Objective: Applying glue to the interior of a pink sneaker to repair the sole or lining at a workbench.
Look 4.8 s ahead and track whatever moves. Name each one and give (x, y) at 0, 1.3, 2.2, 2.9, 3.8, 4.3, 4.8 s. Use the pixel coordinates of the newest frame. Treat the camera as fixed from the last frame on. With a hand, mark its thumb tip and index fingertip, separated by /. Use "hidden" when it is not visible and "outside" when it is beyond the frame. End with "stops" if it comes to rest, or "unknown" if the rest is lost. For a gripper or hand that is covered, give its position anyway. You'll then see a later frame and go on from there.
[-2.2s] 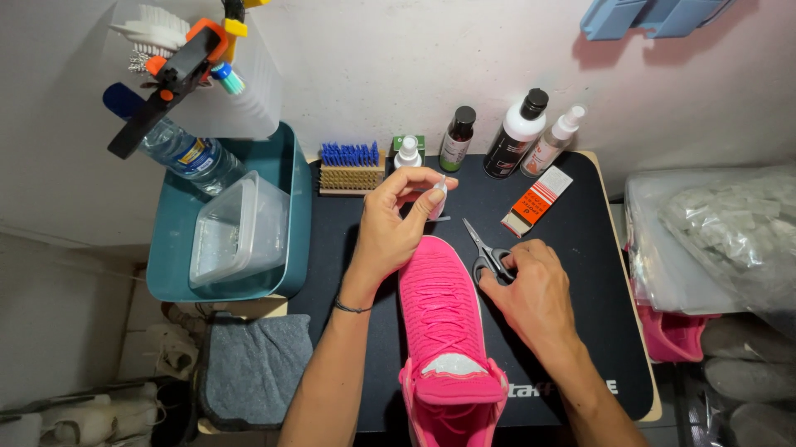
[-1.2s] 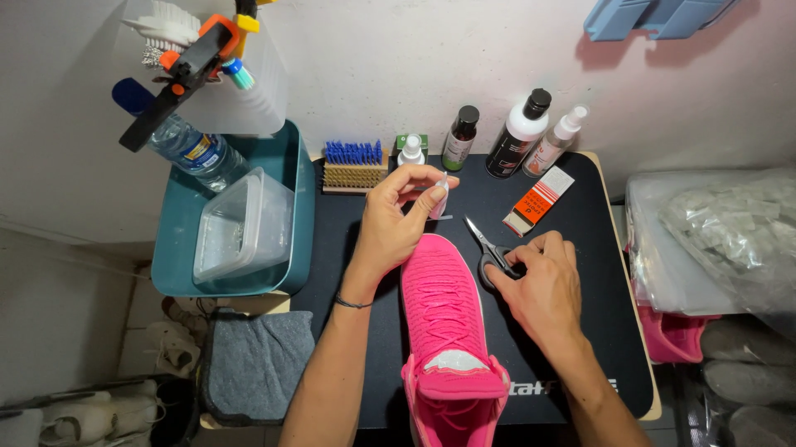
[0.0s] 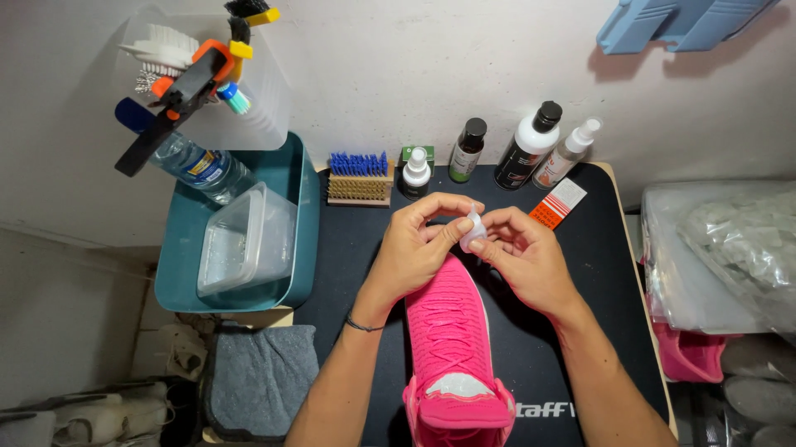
small white glue bottle: (473, 232) (591, 191) stops
left hand: (473, 216)/(476, 206) (442, 200)/(445, 201) (497, 230)/(501, 218) stops
right hand: (468, 243)/(473, 227) (609, 186)/(588, 179) (597, 184)/(598, 182) stops

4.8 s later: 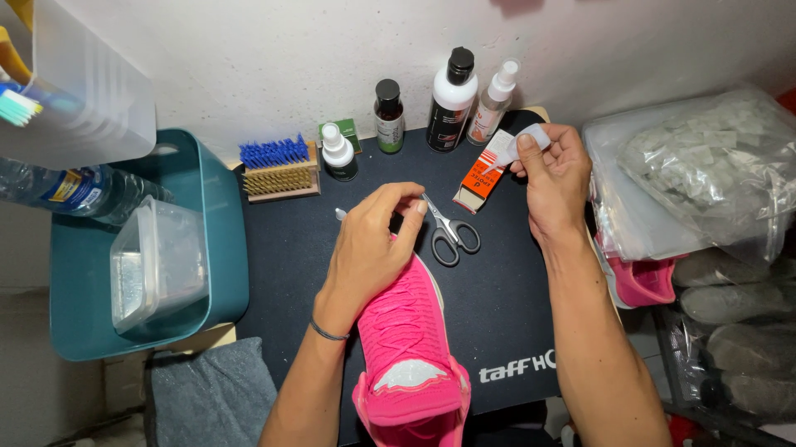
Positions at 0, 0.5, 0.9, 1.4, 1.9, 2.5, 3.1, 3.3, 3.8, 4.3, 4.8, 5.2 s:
small white glue bottle: (526, 143) (527, 142) (527, 143) (523, 142) (499, 154) (420, 205) (415, 206) (415, 206) (411, 199) (415, 200) (411, 199) (390, 197)
left hand: (422, 204)/(424, 193) (423, 204)/(425, 193) (422, 205)/(424, 194) (422, 206)/(424, 194) (416, 206)/(418, 190) (411, 198)/(409, 181) (408, 199)/(409, 183) (407, 198)/(410, 182) (412, 202)/(410, 185) (418, 206)/(411, 191) (414, 204)/(414, 187) (398, 197)/(397, 186)
right hand: (524, 133)/(530, 132) (523, 135)/(531, 132) (523, 134)/(530, 133) (520, 136)/(528, 132) (511, 143)/(504, 139) (436, 192)/(432, 199) (426, 200)/(429, 200) (427, 200)/(431, 200) (420, 197)/(417, 186) (433, 201)/(428, 191) (426, 196)/(424, 184) (448, 252)/(472, 246)

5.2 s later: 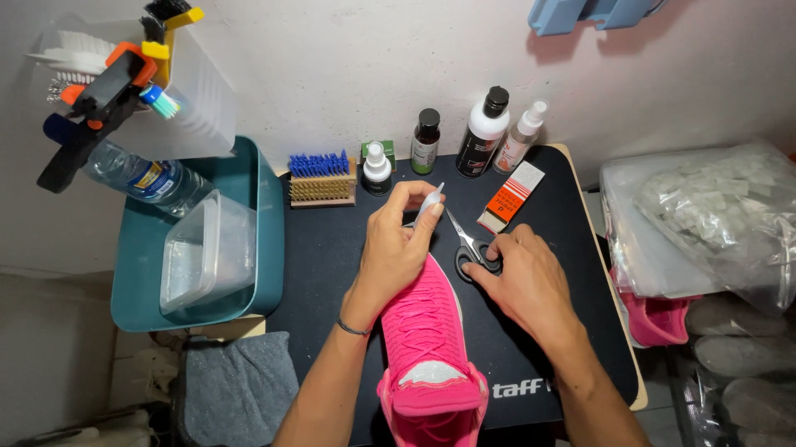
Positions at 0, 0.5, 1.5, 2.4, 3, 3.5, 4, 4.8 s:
small white glue bottle: (430, 205) (432, 204) (439, 222) (443, 224) (430, 206) (435, 212) (443, 223) (441, 228)
small black-handled scissors: (470, 247) (478, 244) (496, 233) (496, 242) (502, 229) (511, 231) (515, 256) (486, 255)
orange and white glue box: (511, 197) (511, 197) (511, 197) (511, 197) (511, 197) (516, 203) (470, 225) (470, 225)
left hand: (438, 205)/(436, 196) (441, 209)/(442, 196) (452, 224)/(456, 204) (455, 225)/(458, 207) (440, 209)/(442, 191) (446, 215)/(448, 197) (459, 224)/(462, 207) (455, 233)/(460, 217)
right hand: (472, 264)/(495, 261) (483, 257)/(501, 253) (492, 251)/(502, 247) (495, 254)/(506, 246) (495, 242)/(501, 226) (498, 240)/(503, 230) (486, 269)/(488, 258) (468, 273)/(486, 285)

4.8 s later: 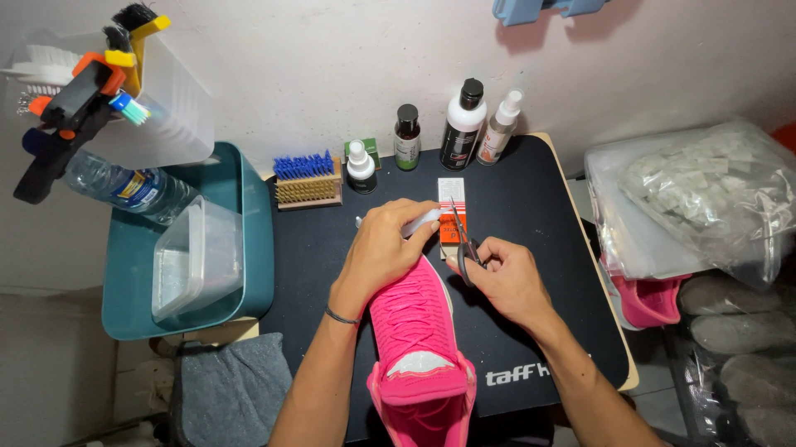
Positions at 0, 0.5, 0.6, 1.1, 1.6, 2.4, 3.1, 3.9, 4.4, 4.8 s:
left hand: (436, 225)/(442, 209) (436, 225)/(441, 209) (437, 225)/(443, 209) (438, 226)/(443, 210) (438, 226)/(442, 211) (439, 227)/(443, 219) (442, 228)/(440, 233) (437, 226)/(440, 213) stops

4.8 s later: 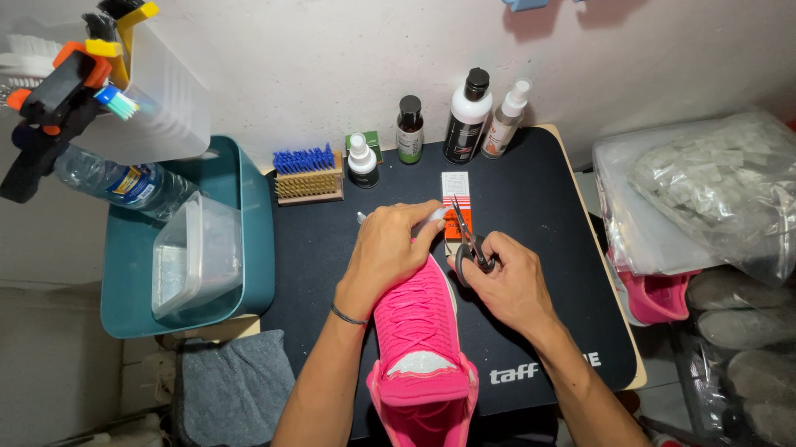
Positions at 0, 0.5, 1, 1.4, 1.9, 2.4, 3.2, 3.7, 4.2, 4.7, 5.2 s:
small white glue bottle: (435, 216) (438, 215) (438, 215) (439, 216) (429, 207) (431, 212) (440, 223) (445, 212) (426, 197) (411, 158) (391, 122)
small black-handled scissors: (468, 242) (468, 243) (468, 243) (473, 245) (498, 229) (497, 221) (487, 220) stops
left hand: (440, 223)/(441, 207) (440, 224)/(440, 207) (437, 224)/(441, 208) (438, 225)/(441, 208) (435, 210)/(443, 197) (435, 210)/(445, 193) (447, 219)/(451, 198) (448, 215)/(458, 195) (430, 201)/(438, 181) (419, 156)/(433, 146) (414, 129)/(412, 116)
right hand: (459, 260)/(485, 270) (459, 261)/(485, 270) (460, 259)/(487, 271) (469, 259)/(494, 272) (493, 245)/(509, 255) (491, 240)/(520, 232) (443, 234)/(436, 214) (456, 220)/(453, 206) (434, 199)/(432, 184) (413, 132)/(410, 131) (407, 106)/(404, 107)

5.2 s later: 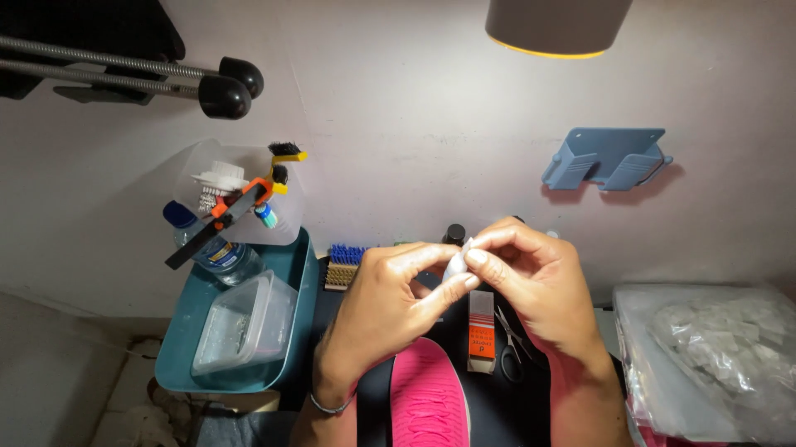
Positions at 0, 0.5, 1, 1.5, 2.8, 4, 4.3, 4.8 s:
small white glue bottle: (456, 266) (462, 268) (455, 268) (460, 270) (460, 281) (465, 328) stops
small black-handled scissors: (512, 346) (512, 346) (512, 346) (512, 346) (512, 346) (533, 341) (506, 358) (500, 365)
left hand: (476, 278)/(474, 266) (478, 276)/(467, 263) (468, 272)/(472, 252) (471, 275)/(476, 254) (472, 281)/(485, 270) (477, 331)/(480, 317) (477, 338)/(480, 324) (475, 338)/(480, 322)
right hand: (469, 255)/(467, 255) (477, 255)/(468, 252) (476, 264)/(469, 258) (479, 268)/(474, 264) (483, 244)/(479, 255) (520, 360)/(539, 350) (491, 370)/(509, 378) (486, 376)/(504, 386)

